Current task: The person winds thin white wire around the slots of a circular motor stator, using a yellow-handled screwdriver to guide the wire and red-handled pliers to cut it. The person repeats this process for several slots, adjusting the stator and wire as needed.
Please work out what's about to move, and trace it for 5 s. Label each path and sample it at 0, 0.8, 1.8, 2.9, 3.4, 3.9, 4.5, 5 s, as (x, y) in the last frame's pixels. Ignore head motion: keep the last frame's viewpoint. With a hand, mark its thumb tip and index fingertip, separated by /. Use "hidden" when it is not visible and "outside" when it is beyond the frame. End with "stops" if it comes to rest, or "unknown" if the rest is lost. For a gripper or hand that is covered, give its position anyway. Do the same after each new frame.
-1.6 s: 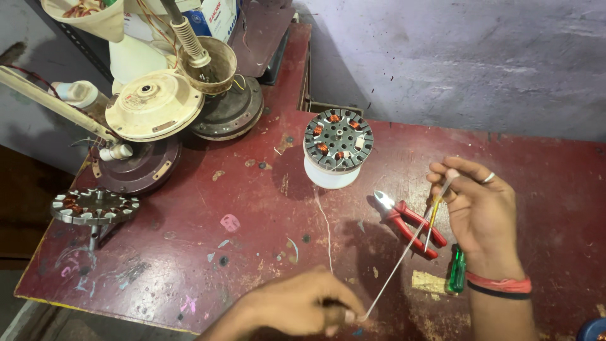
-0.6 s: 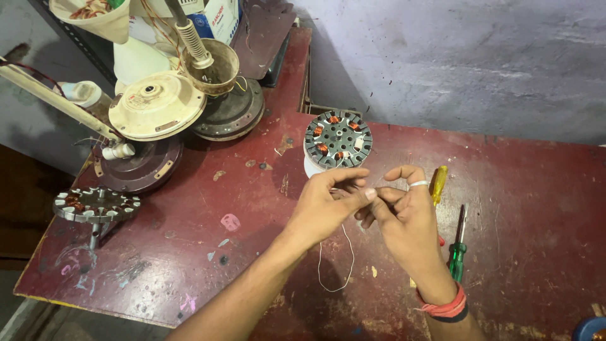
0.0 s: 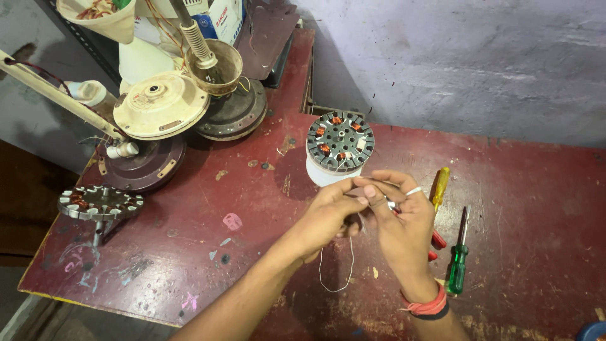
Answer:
thin white wire: (343, 284) (329, 263) stops
left hand: (363, 198)/(376, 192) (360, 187)/(359, 195) (360, 189)/(360, 192) (363, 193)/(364, 191) (359, 195)/(359, 192) (359, 199)/(356, 197) stops
right hand: (369, 189)/(377, 172) (372, 187)/(382, 159) (374, 189)/(378, 180) (373, 197)/(380, 189) (382, 195)/(383, 180) (375, 193)/(375, 191) (372, 198)/(374, 192) (374, 202)/(375, 190)

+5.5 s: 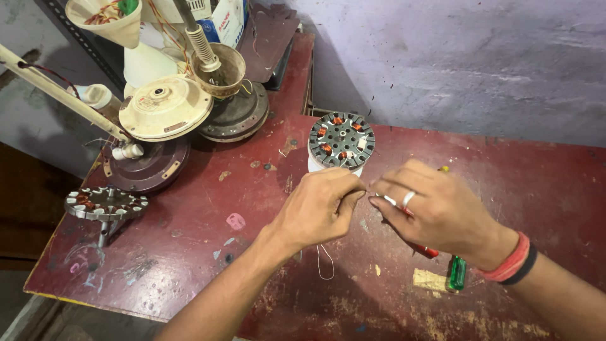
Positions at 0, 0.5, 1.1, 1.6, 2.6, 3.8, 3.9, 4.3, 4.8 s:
thin white wire: (329, 259) (328, 257) (328, 257) (329, 257) (318, 252) (274, 187) (278, 183) (268, 194) (264, 187)
left hand: (357, 195)/(354, 193) (355, 195)/(353, 191) (355, 196)/(353, 194) (358, 195)/(355, 192) (362, 189)/(362, 194) (362, 192)/(360, 198) (359, 191)/(361, 198) (357, 189)/(359, 197) (357, 209)/(365, 215)
right hand: (379, 202)/(376, 187) (379, 198)/(379, 182) (379, 202)/(376, 190) (384, 199)/(384, 185) (383, 178)/(379, 177) (381, 180)/(384, 181) (394, 172)/(398, 173) (371, 185)/(367, 184) (356, 190)/(357, 169)

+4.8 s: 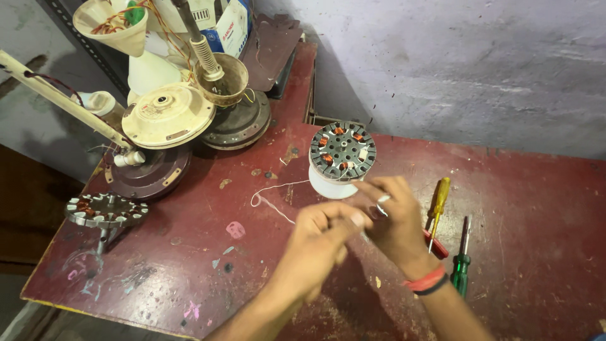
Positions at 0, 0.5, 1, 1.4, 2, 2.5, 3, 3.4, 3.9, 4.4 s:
thin white wire: (264, 196) (239, 211) (250, 204) (269, 171) (272, 179) (278, 177) (299, 199) (322, 208) (351, 244) (346, 267)
left hand: (358, 219)/(366, 226) (330, 189)/(336, 195) (335, 179)/(339, 185) (341, 178)/(342, 185) (342, 178)/(343, 187) (337, 185)/(348, 186) (349, 203)/(353, 200) (329, 214)/(323, 209) outside/(339, 340) (313, 246)/(320, 241)
right hand: (357, 200)/(357, 179) (346, 184)/(349, 177) (352, 184)/(354, 176) (355, 190)/(355, 181) (354, 165)/(356, 158) (354, 155)/(354, 156) (371, 191)/(366, 195) (356, 223)/(355, 224) (367, 216)/(345, 227) (351, 313)/(343, 320)

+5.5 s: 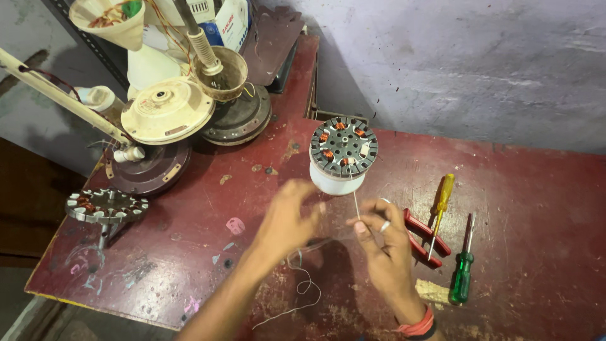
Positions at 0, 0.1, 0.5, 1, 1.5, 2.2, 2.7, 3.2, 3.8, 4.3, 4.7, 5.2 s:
thin white wire: (308, 249) (301, 247) (305, 243) (300, 233) (297, 230) (316, 224) (363, 236) (408, 266) (385, 285) (376, 264) (351, 247) (330, 251)
left hand: (322, 211)/(317, 194) (325, 182)/(313, 154) (341, 169)/(342, 152) (344, 173)/(340, 156) (343, 171)/(340, 155) (344, 172)/(339, 157) (348, 215)/(361, 200) (350, 280)/(351, 270) (368, 311)/(368, 297) (360, 282)/(359, 265) (353, 207)/(368, 222) (303, 176)/(311, 179)
right hand: (358, 221)/(349, 221) (362, 219)/(351, 219) (368, 212)/(358, 217) (358, 225)/(351, 234) (356, 223)/(345, 231) (357, 225)/(349, 231) (371, 254)/(361, 255) (551, 252)/(541, 258) (502, 199)/(506, 185) (465, 214)/(457, 202) (353, 276)/(343, 269) (350, 283)/(342, 277)

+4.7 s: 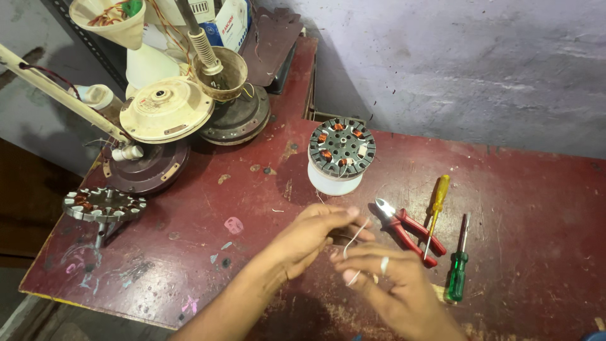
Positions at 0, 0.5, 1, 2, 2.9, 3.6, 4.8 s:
thin white wire: (348, 246) (328, 251) (330, 253) (277, 206) (260, 197) (262, 195) (268, 158)
left hand: (351, 207)/(366, 221) (301, 176)/(310, 179) (306, 173)/(313, 184) (328, 191)/(340, 193) (335, 158)/(340, 149) (337, 158)/(342, 149) (339, 152)/(340, 152)
right hand: (351, 275)/(340, 268) (347, 282)/(339, 277) (347, 289)/(346, 286) (337, 203)/(340, 190) (360, 181)/(362, 179) (353, 173)/(362, 174) (354, 177)/(359, 169)

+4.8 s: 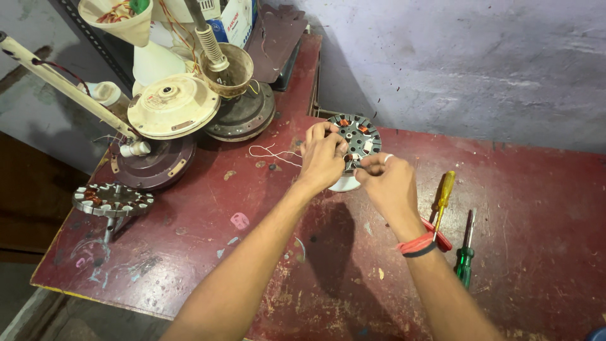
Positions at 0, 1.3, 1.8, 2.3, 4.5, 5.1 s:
thin white wire: (273, 154) (288, 161) (378, 211) (392, 229) (371, 225) (376, 265)
left hand: (344, 149)/(344, 149) (335, 147)/(341, 144) (305, 110)/(316, 117) (287, 107)/(292, 117) (379, 243)/(392, 255) (336, 332)/(349, 335)
right hand: (359, 173)/(364, 166) (369, 194)/(367, 192) (400, 286)/(398, 284) (457, 288)/(434, 286) (379, 335)/(366, 330) (366, 223)/(352, 224)

